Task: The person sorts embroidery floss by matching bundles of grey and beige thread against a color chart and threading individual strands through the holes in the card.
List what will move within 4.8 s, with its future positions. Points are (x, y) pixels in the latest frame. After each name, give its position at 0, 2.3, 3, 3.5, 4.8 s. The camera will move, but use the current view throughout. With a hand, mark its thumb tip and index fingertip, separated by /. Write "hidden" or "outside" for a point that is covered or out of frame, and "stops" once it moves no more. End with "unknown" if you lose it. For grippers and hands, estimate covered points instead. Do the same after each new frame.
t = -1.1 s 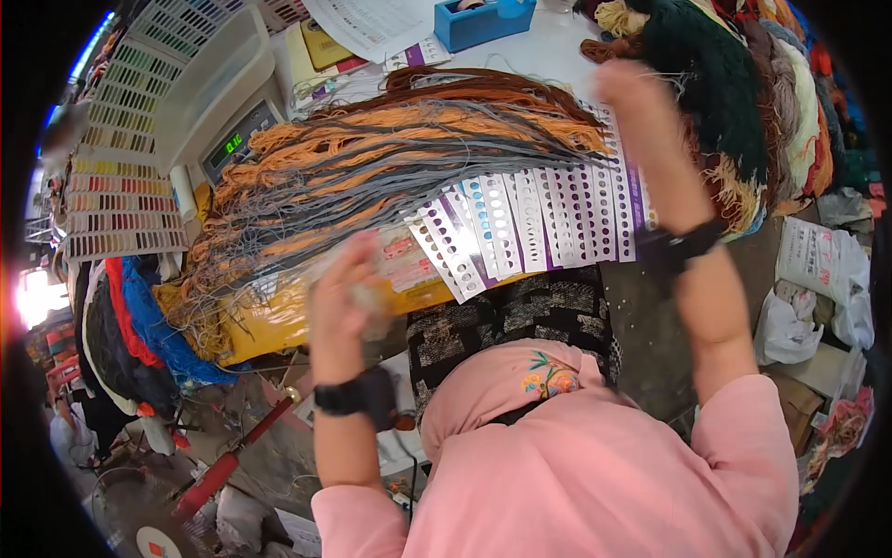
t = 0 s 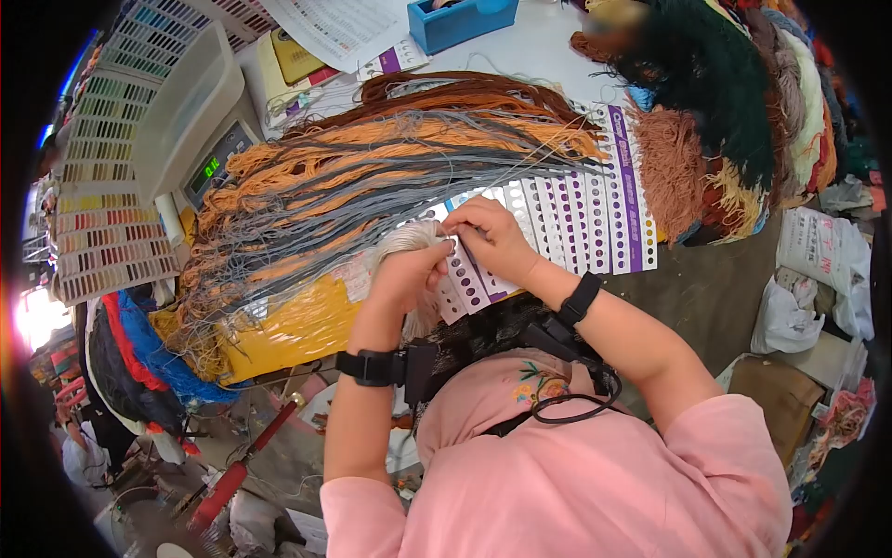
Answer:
beige thread bundle: (404, 248) (363, 493) (428, 255) (428, 280) (315, 349)
fanned punched thread cards: (551, 223) (534, 234) (553, 218) (556, 225) (547, 226)
right hand: (460, 231)/(451, 223) (508, 300)/(488, 265) (514, 297)/(496, 251) (531, 293)/(511, 258) (579, 296)/(550, 264)

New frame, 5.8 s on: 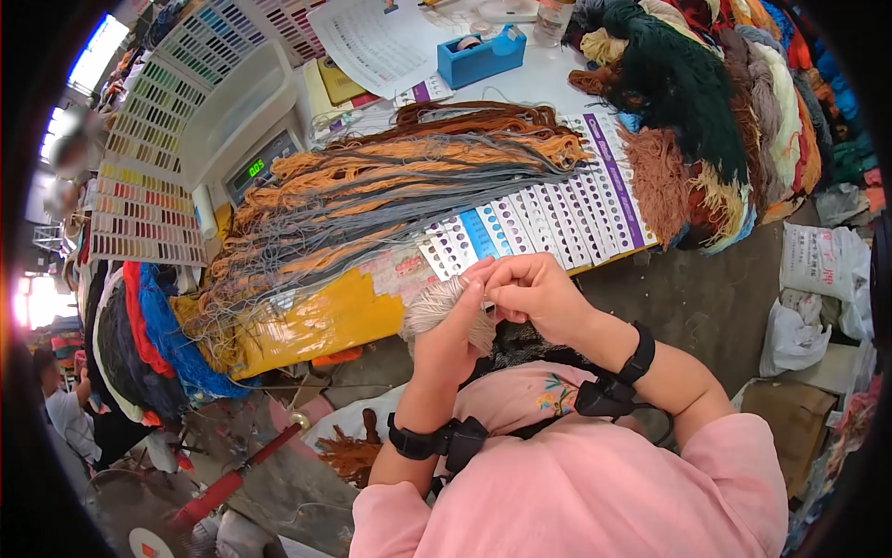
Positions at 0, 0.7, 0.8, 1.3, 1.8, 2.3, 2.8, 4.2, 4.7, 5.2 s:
beige thread bundle: (443, 307) (417, 257) (427, 235) (441, 221) (453, 212) (311, 291) (435, 263) (303, 322) (462, 212) (447, 207)
fanned punched thread cards: (541, 223) (541, 223) (541, 223) (559, 203) (564, 203) (545, 214) (542, 215) (542, 215) (571, 211) (571, 203)
beige thread strand: hidden (684, 112) (662, 124) (513, 175) (514, 175) hidden hidden hidden hidden hidden
beige thread strand: hidden hidden hidden hidden hidden hidden (450, 252) (694, 134) hidden hidden
left hand: (467, 280)/(491, 262) (417, 226)/(429, 225) (462, 223)/(468, 226) (476, 211)/(480, 214) (486, 209)/(493, 204) (299, 255)/(313, 250) (406, 226)/(460, 221) (251, 284)/(259, 267) (502, 211)/(503, 222) (468, 194)/(478, 198)
right hand: (492, 292)/(489, 299) (588, 139)/(586, 139) (521, 191)/(525, 191) (494, 236)/(488, 206) (505, 212)/(499, 206) (487, 233)/(486, 203) (468, 250)/(464, 254) (772, 111)/(768, 110) (527, 204)/(529, 194) (516, 222)/(514, 204)

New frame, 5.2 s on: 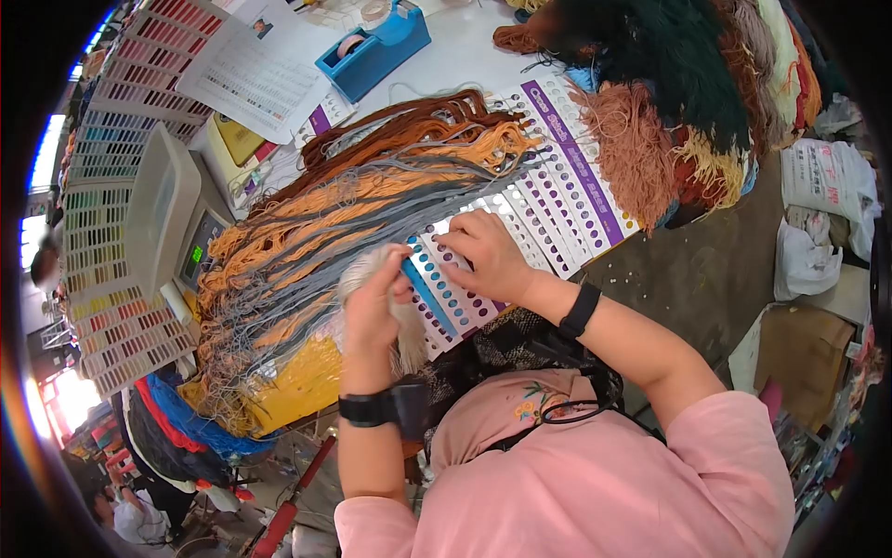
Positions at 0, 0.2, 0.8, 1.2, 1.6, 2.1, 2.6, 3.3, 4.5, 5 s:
beige thread bundle: (371, 272) (398, 265) (354, 335) (380, 307) (357, 370) (334, 387) (403, 253) (383, 258) (382, 341) (395, 345)
fanned punched thread cards: (513, 234) (519, 239) (489, 262) (492, 259) (431, 336) (431, 336) (523, 235) (522, 228) (498, 263) (498, 263)
beige thread strand: hidden hidden hidden hidden hidden (369, 296) (605, 136) hidden hidden hidden
left hand: (390, 249)/(404, 247) (425, 259)/(436, 248) (364, 314)/(372, 304) (421, 289)/(429, 288) (315, 348)/(367, 314) (286, 361)/(291, 357) (449, 237)/(454, 237) (397, 234)/(408, 227) (332, 307)/(404, 280) (357, 304)/(416, 284)
right hand: (455, 261)/(446, 243) (462, 251)/(450, 247) (442, 269)/(436, 238) (442, 272)/(434, 241) (370, 365)/(374, 364) (496, 242)/(485, 251) (468, 215)/(471, 211) (474, 237)/(466, 226) (403, 331)/(403, 335) (425, 321)/(422, 319)

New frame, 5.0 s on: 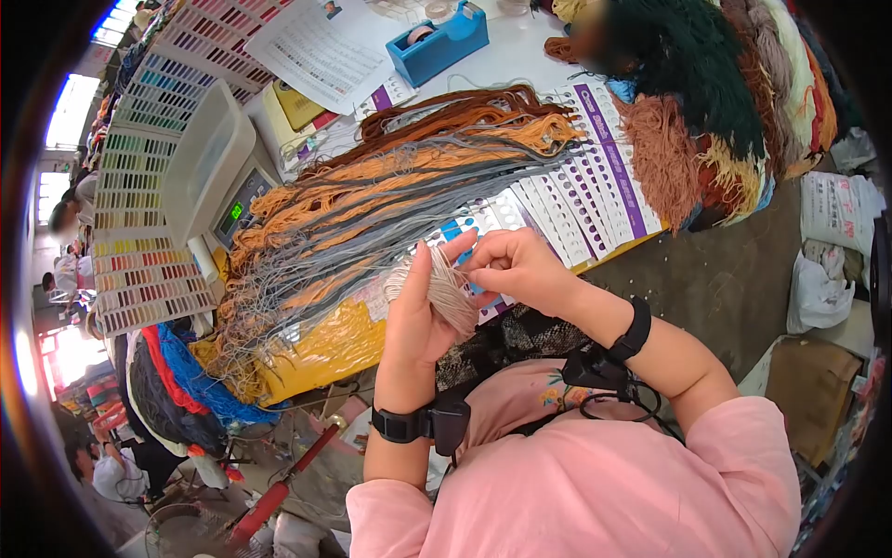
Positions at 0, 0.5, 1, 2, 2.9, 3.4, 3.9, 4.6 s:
beige thread bundle: (445, 289) (338, 332) (477, 207) (428, 275) (456, 284) (347, 330) (500, 198) (494, 201)
fanned punched thread cards: (551, 216) (551, 216) (562, 211) (566, 211) (565, 224) (565, 224) (572, 210) (570, 206)
beige thread strand: (460, 271) (679, 89) hidden hidden hidden hidden hidden hidden
beige thread strand: hidden hidden hidden hidden (474, 264) (676, 98) hidden hidden
left hand: (416, 244)/(472, 235) (282, 303)/(285, 292) (524, 202)/(528, 214) (407, 199)/(409, 204) (431, 236)/(489, 228) (273, 297)/(275, 300) (543, 191)/(546, 197) (538, 196)/(541, 209)
right hand: (474, 274)/(470, 273) (764, 81)/(760, 80) (542, 193)/(546, 189) (531, 217)/(528, 186) (482, 263)/(478, 270) (780, 97)/(769, 96) (556, 180)/(561, 178) (549, 182)/(558, 178)

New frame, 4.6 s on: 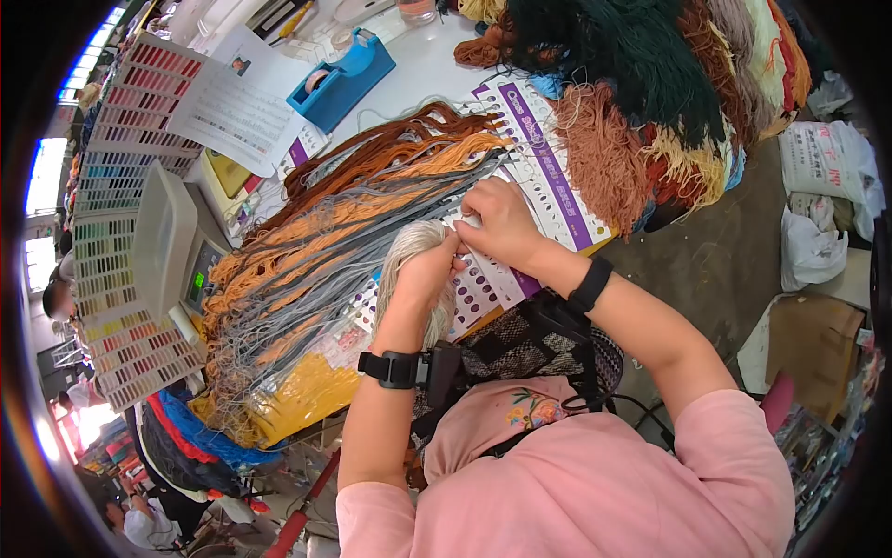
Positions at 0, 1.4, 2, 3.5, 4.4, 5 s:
beige thread bundle: (413, 248) (383, 274) (382, 326) (422, 233) (302, 343) (391, 315)
beige thread strand: hidden hidden (409, 285) (608, 140) (373, 244) hidden
left hand: (458, 232)/(464, 246) (390, 246)/(393, 240) (341, 284)/(399, 269) (467, 221)/(472, 230) (227, 297)/(236, 290) (346, 269)/(417, 254)
right hand: (466, 216)/(476, 210) (468, 240)/(462, 214) (428, 287)/(434, 289) (489, 222)/(484, 202) (482, 237)/(476, 202) (414, 299)/(415, 303)

